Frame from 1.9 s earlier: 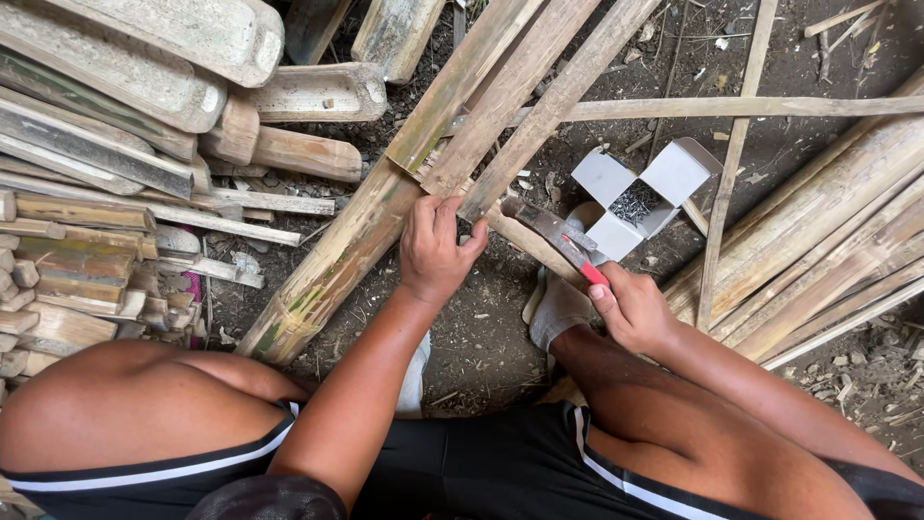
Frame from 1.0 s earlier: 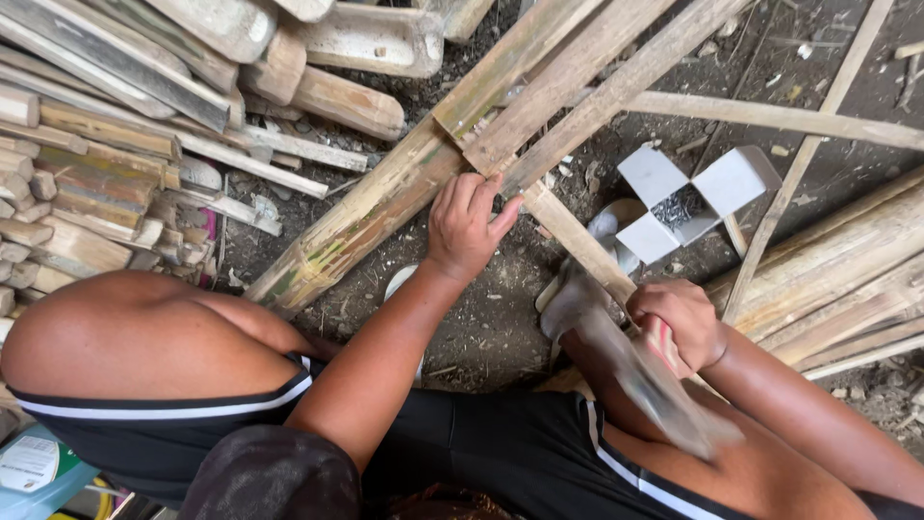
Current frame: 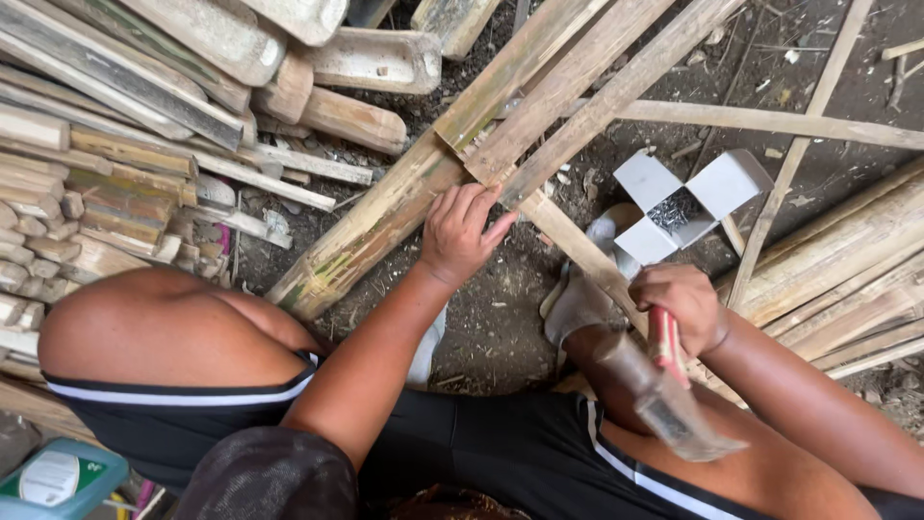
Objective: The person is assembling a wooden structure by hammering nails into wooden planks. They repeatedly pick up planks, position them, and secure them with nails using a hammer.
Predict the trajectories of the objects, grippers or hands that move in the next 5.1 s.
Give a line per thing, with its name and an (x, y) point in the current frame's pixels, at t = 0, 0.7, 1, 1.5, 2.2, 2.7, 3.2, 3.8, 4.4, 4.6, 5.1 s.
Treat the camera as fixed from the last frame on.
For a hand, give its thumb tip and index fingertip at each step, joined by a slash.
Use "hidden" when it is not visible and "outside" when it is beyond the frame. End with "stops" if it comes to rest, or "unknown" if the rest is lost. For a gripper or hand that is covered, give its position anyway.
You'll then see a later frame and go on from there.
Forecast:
red-handled claw hammer: (664, 347) (596, 286) (688, 281) (789, 210) (761, 225) stops
tan bamboo slat: hidden hidden hidden hidden hidden hidden hidden (763, 346) (878, 288) (910, 148) (774, 41)
whitish bamboo slat: hidden hidden hidden hidden (820, 234) (800, 249) (878, 359) (839, 334) stops
left hand: (512, 219)/(496, 190) (505, 212)/(497, 183) (504, 210)/(492, 182) (662, 219)/(675, 204) (698, 294)/(707, 290) (691, 289)/(693, 284) (690, 291)/(693, 285) (693, 292)/(693, 285) (769, 300)/(788, 263) (734, 241)/(764, 187) (615, 175)/(627, 126)
right hand: (639, 311)/(639, 291) (604, 276)/(617, 275) (694, 286)/(692, 286) (800, 280)/(808, 264) (735, 295)/(745, 302) (711, 315)/(714, 324) (810, 375)/(823, 381) (741, 341)/(749, 351) (843, 302)/(855, 293) (767, 221)/(779, 201) (767, 227)/(767, 215)

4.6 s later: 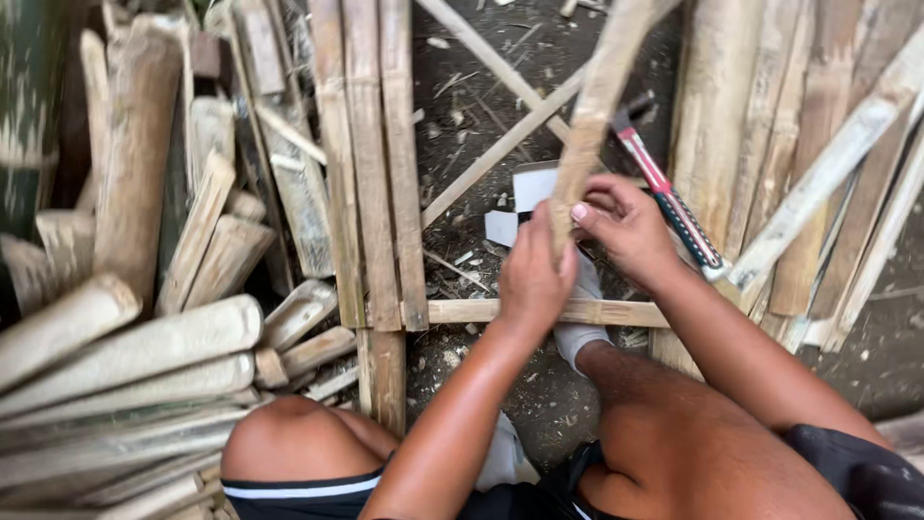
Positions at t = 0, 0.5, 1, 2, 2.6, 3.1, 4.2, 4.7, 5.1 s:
red-handled claw hammer: (657, 185) (657, 185) (673, 190) (699, 169) (686, 170) (684, 156) outside outside outside
tan bamboo slat: (599, 94) (474, 122) (459, 141) (463, 153) (463, 153) (463, 153) (406, 36) (395, 21) (358, 72)
left hand: (572, 245)/(545, 202) (490, 257)/(458, 232) (478, 257)/(455, 236) (584, 232)/(583, 230) (588, 226)/(586, 223) (581, 215)/(580, 212) outside outside outside
right hand: (583, 211)/(584, 188) (614, 199)/(610, 188) (669, 224)/(692, 199) (693, 229)/(701, 226) (644, 231)/(654, 231) (644, 214)/(653, 208) (553, 13)/(571, 39) outside/(546, 11) (565, 5)/(583, 38)

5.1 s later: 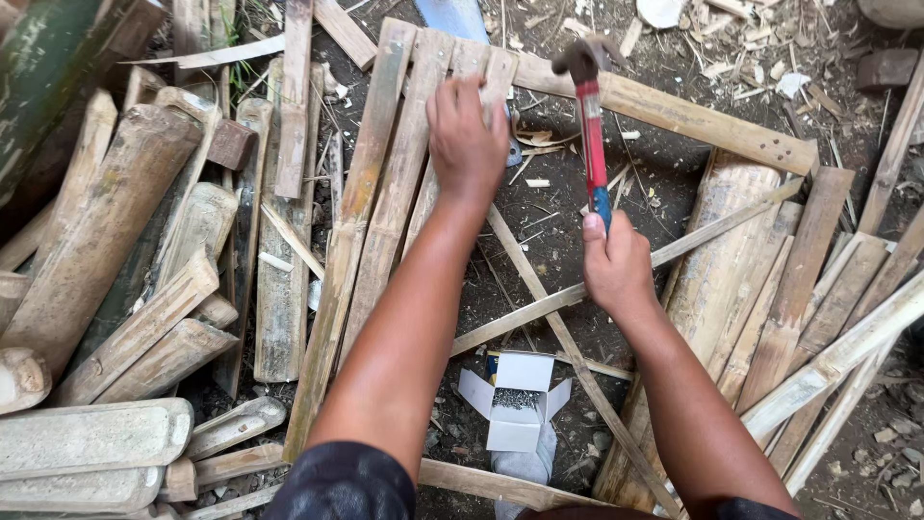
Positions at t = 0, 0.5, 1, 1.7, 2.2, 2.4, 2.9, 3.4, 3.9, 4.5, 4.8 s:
red-handled claw hammer: (593, 152) (590, 158) (546, 135) (582, 145) (575, 100) (680, 229) (550, 126) (592, 137) (653, 317) (652, 370) (636, 377)
left hand: (507, 102)/(483, 85) (501, 124)/(467, 112) (495, 125)/(463, 115) (494, 121)/(464, 113) (493, 122)/(464, 112) (492, 123)/(462, 116) (488, 124)/(459, 119) (477, 137)/(451, 114) (576, 372)/(575, 368) (576, 350)/(576, 349) (577, 356)/(574, 341)
right hand: (591, 207)/(599, 230) (585, 210)/(602, 229) (557, 194)/(569, 208) (557, 200)/(565, 211) (578, 178)/(585, 187) (601, 204)/(594, 210) (570, 165)/(581, 177) (584, 200)/(580, 214) (632, 321)/(631, 327) (630, 372)/(635, 374) (617, 384)/(624, 386)

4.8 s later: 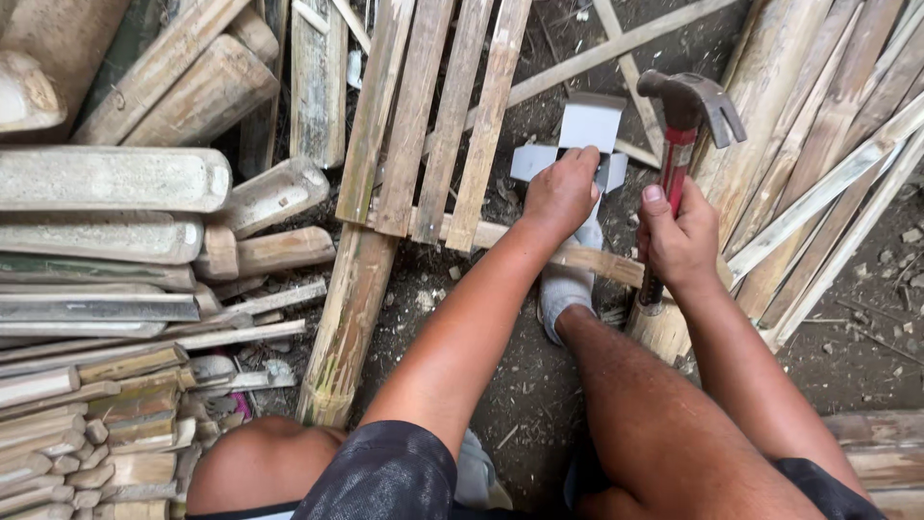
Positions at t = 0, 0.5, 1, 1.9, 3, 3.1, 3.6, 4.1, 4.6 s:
red-handled claw hammer: (673, 181) (555, 264) (532, 274) (514, 270) (497, 305) (493, 305) (483, 329) (492, 366) (476, 296)
left hand: (591, 181)/(591, 164) (452, 265)/(447, 250) (447, 237)/(442, 226) (450, 238)/(444, 223) (469, 234)/(448, 218) stops
right hand: (653, 185)/(652, 195) (574, 271)/(574, 270) (557, 281)/(571, 293) (540, 275)/(552, 276) (508, 307)/(503, 307) (504, 311)/(499, 309) (502, 323)/(498, 316) (507, 353)/(503, 331) (500, 303)/(501, 308)

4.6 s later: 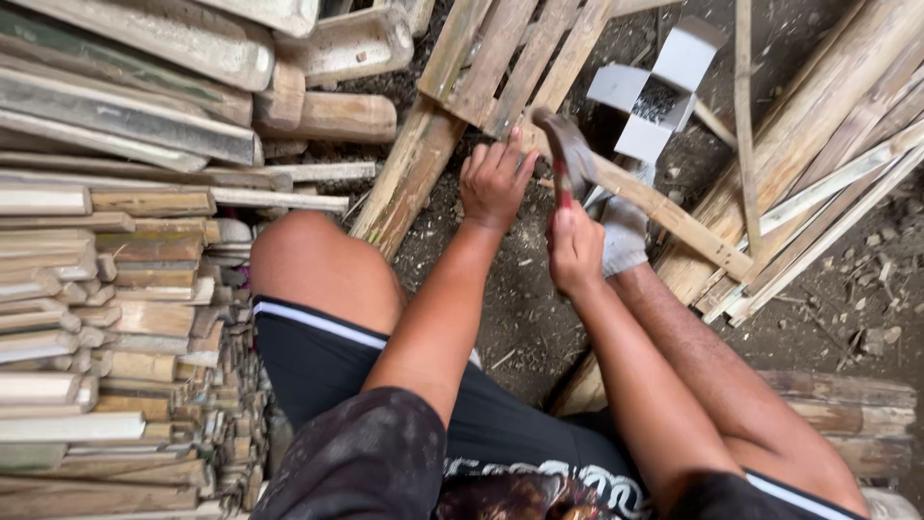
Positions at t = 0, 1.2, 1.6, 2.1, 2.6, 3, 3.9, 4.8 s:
red-handled claw hammer: (564, 202) (618, 248) (677, 183) (903, 118) (831, 3) stops
whitish bamboo slat: (845, 173) (845, 173) (845, 173) (845, 173) (845, 173) outside hidden outside
yellowish bamboo slat: hidden hidden hidden hidden hidden (881, 143) (844, 158) (816, 198)
tan bamboo slat: hidden hidden hidden hidden hidden (807, 86) (807, 86) (826, 84)
left hand: (533, 155)/(516, 129) (523, 157)/(508, 127) (503, 147)/(498, 106) (523, 144)/(514, 105) (697, 106)/(682, 89) (752, 71)/(745, 58) (736, 109)/(729, 98) (741, 108)/(734, 101)
right hand: (566, 222)/(555, 233) (581, 222)/(563, 227) (670, 196)/(653, 226) (859, 144)/(850, 151) (845, 117)/(866, 109) (831, 175)/(859, 169) (801, 193)/(816, 196) (733, 148)/(766, 152)

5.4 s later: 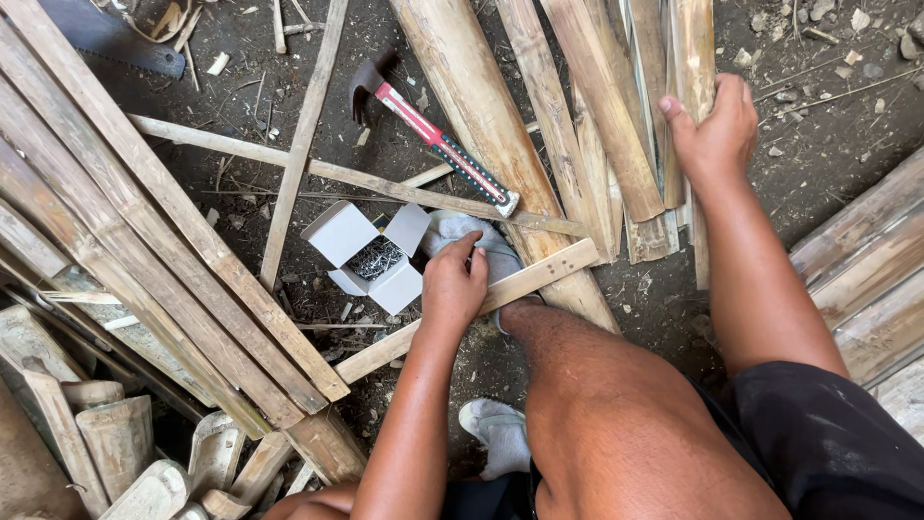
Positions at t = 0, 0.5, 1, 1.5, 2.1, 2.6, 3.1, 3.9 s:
red-handled claw hammer: (433, 136) (433, 136) (433, 136) (469, 143) (483, 122) (478, 121) (432, 89) (234, 0)
tan bamboo slat: (693, 58) (479, 62) (220, 175) (198, 213) (193, 305) (193, 305) (193, 305) (130, 153)
left hand: (479, 247)/(478, 230) (424, 221)/(392, 176) (333, 257)/(285, 245) (340, 247)/(298, 234) (418, 247)/(418, 247) (419, 253)/(417, 248) (351, 226)/(344, 217) outside
right hand: (666, 104)/(711, 90) (557, 123)/(570, 92) (439, 169)/(424, 124) (488, 204)/(489, 156) (496, 151)/(509, 131) (490, 178)/(500, 157) (436, 156)/(438, 125) (277, 86)/(309, 81)

